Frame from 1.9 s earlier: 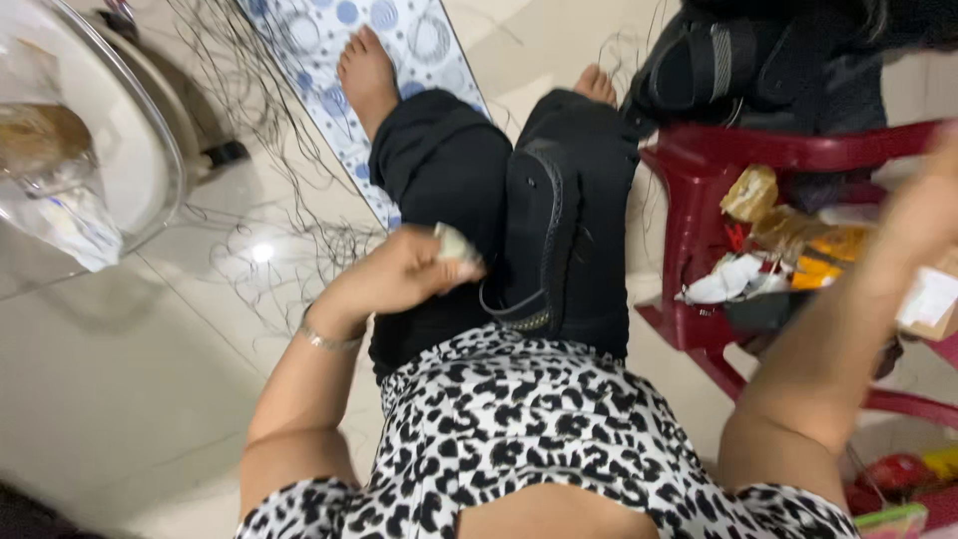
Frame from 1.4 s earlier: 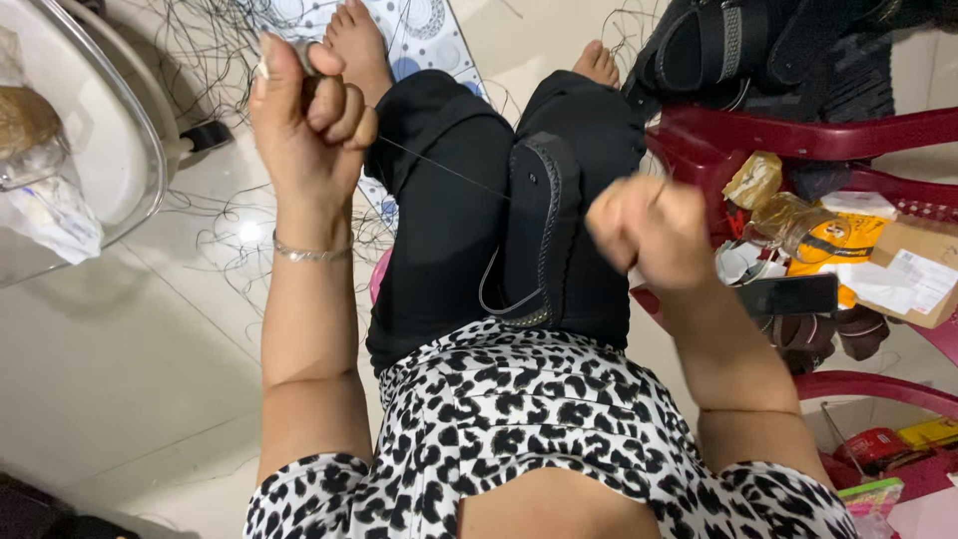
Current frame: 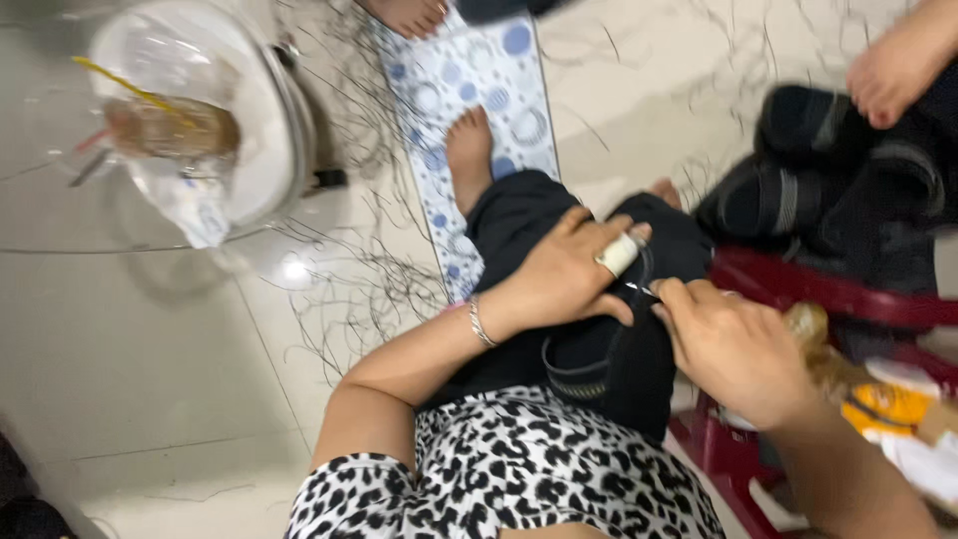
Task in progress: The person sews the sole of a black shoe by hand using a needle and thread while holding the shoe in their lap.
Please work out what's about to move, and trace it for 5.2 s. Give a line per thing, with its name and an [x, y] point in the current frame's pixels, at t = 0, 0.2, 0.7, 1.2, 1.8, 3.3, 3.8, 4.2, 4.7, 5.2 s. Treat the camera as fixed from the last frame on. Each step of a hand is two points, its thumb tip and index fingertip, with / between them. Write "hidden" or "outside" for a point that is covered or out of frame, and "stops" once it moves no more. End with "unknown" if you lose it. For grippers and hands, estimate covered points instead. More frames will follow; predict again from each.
sewing awl needle: [650, 293] [648, 290] [651, 294] [657, 308] [645, 300] [647, 293] [759, 344] [763, 364] [717, 358] [687, 361]
black sewing thread: [635, 287] [628, 283] [621, 281] [626, 301] [632, 294] [617, 280] [676, 316] [667, 330] [660, 321] [645, 322]
left hand: [636, 325]/[644, 228] [636, 321]/[642, 252] [622, 285]/[610, 281] [603, 292]/[615, 266] [616, 309]/[636, 258] [605, 282]/[616, 268] [622, 296]/[605, 294] [617, 269]/[570, 295] [620, 270]/[582, 289] [624, 265]/[586, 278]
right hand: [665, 328]/[661, 293] [651, 305]/[663, 292] [651, 305]/[662, 277] [683, 341]/[660, 299] [668, 322]/[658, 293] [651, 306]/[656, 274] [721, 343]/[697, 312] [732, 365]/[717, 377] [681, 347]/[684, 350] [664, 353]/[654, 373]

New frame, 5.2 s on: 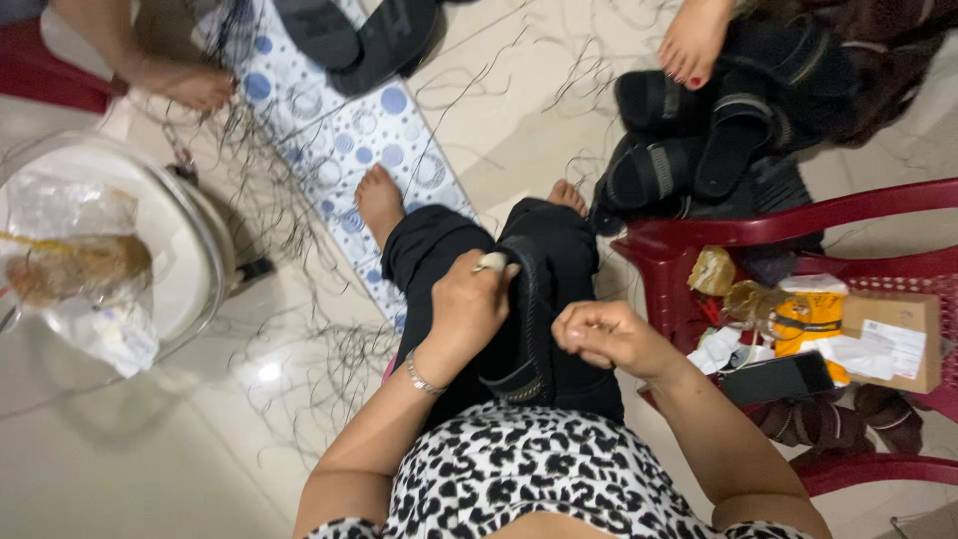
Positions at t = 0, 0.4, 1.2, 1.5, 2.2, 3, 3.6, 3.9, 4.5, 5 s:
sewing awl needle: [591, 329] [554, 314] [606, 303] [596, 257] [556, 281] [557, 270] [602, 274] [621, 289] [606, 285] [584, 289]
black sewing thread: [548, 307] [519, 293] [389, 249] [447, 257] [473, 295] [519, 267] [558, 277] [464, 272] [524, 272] [555, 278]
left hand: [514, 263]/[489, 285] [514, 298]/[519, 284] [297, 207]/[341, 188] [365, 200]/[401, 204] [332, 256]/[309, 255] [526, 298]/[510, 283] [522, 276]/[512, 276] [418, 255]/[385, 269] [469, 274]/[461, 258] [515, 259]/[501, 279]
right hand: [570, 328]/[569, 350] [546, 290]/[539, 284] [569, 296]/[559, 307] [585, 252]/[577, 286] [584, 295]/[562, 275] [554, 278]/[551, 253] [614, 285]/[588, 263] [594, 298]/[578, 261] [578, 280]/[576, 289] [573, 287]/[585, 316]

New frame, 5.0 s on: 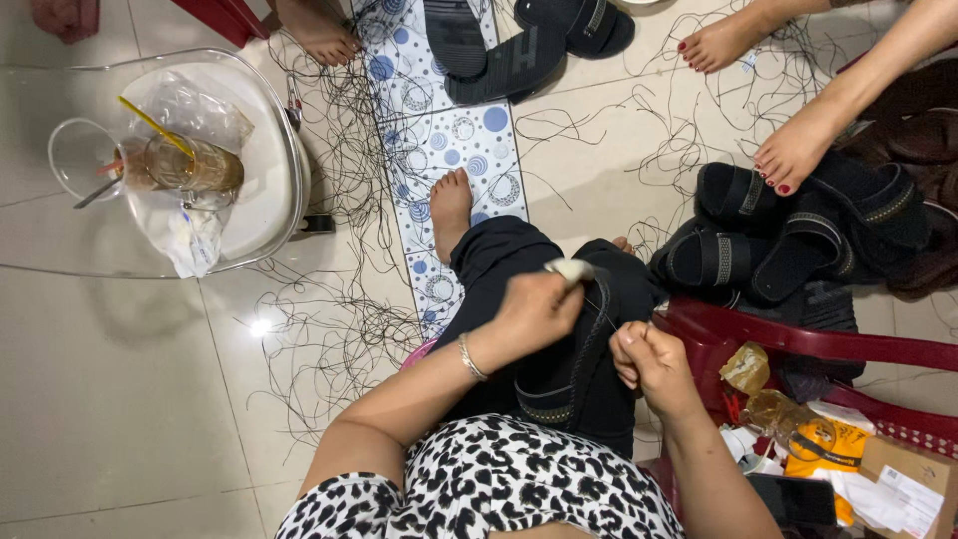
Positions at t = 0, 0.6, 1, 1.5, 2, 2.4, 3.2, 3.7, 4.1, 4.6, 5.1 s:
sewing awl needle: [635, 338] [717, 317] [790, 349] [664, 347] [616, 353] [609, 352] [654, 316] [677, 297] [720, 312] [618, 315] [605, 304]
black sewing thread: [611, 319] [615, 308] [576, 351] [576, 307] [589, 324] [582, 332] [628, 308] [543, 274] [620, 298] [564, 302] [588, 297]
left hand: [580, 289]/[560, 304] [561, 306]/[571, 292] [531, 309]/[518, 316] [546, 290]/[540, 285] [590, 319]/[575, 303] [570, 320]/[578, 281] [550, 287]/[573, 287] [463, 177]/[496, 197] [525, 309]/[548, 304] [514, 254]/[515, 229] [602, 322]/[593, 268]
right hand: [625, 333]/[628, 363] [718, 300]/[725, 305] [784, 321]/[780, 318] [627, 338]/[633, 316] [601, 330]/[598, 322] [593, 331]/[590, 331] [740, 322]/[738, 327] [663, 296]/[640, 325] [671, 305]/[682, 272] [649, 336]/[621, 312] [612, 305]/[621, 304]

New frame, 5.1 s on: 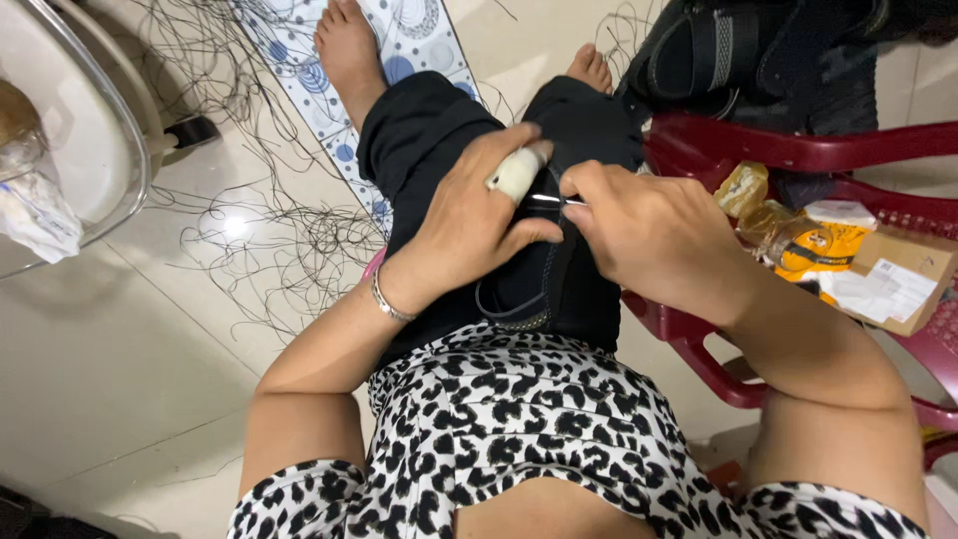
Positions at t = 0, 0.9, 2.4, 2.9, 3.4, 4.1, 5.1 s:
black sandal: [536, 247] [535, 243] [535, 241] [535, 241] [535, 241] [544, 225] [547, 248]
sewing awl needle: [563, 201] [728, 217] [657, 162] [705, 172] [596, 194] [597, 191] [590, 198]
black sewing thread: [539, 199] [601, 209] [446, 154] [408, 175] [554, 204] [570, 204] [574, 200]
left hand: [561, 234]/[540, 151] [531, 177]/[536, 145] [265, 25]/[338, 58] [300, 126]/[310, 143] [545, 215]/[511, 118] [568, 273]/[552, 269] [553, 224]/[553, 175]
right hand: [572, 202]/[586, 195] [703, 233]/[683, 178] [648, 158]/[629, 223] [674, 188]/[679, 107] [643, 208]/[597, 191] [594, 205]/[595, 172] [640, 205]/[597, 193]

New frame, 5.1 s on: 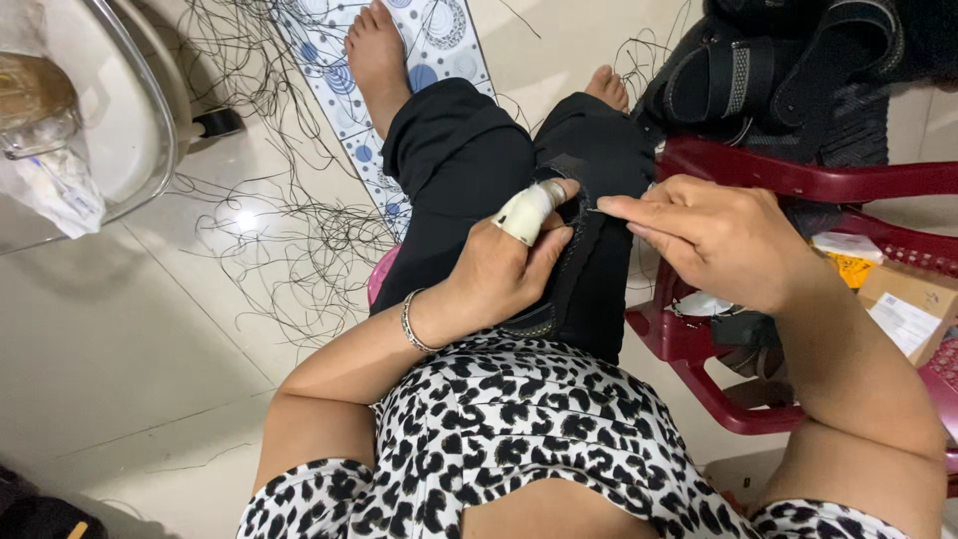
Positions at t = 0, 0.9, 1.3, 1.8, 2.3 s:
sewing awl needle: [602, 210] [729, 222] [706, 208] [651, 247] hidden
black sewing thread: [587, 210] [624, 212] [616, 222] [569, 229] [547, 217]
left hand: [564, 231]/[568, 184] [546, 197]/[553, 138] [556, 203]/[558, 147] [555, 218]/[552, 160] [498, 243]/[479, 248]
right hand: [649, 219]/[609, 205] [741, 226]/[705, 187] [670, 206]/[650, 218] [625, 240]/[590, 226] [951, 96]/[938, 105]

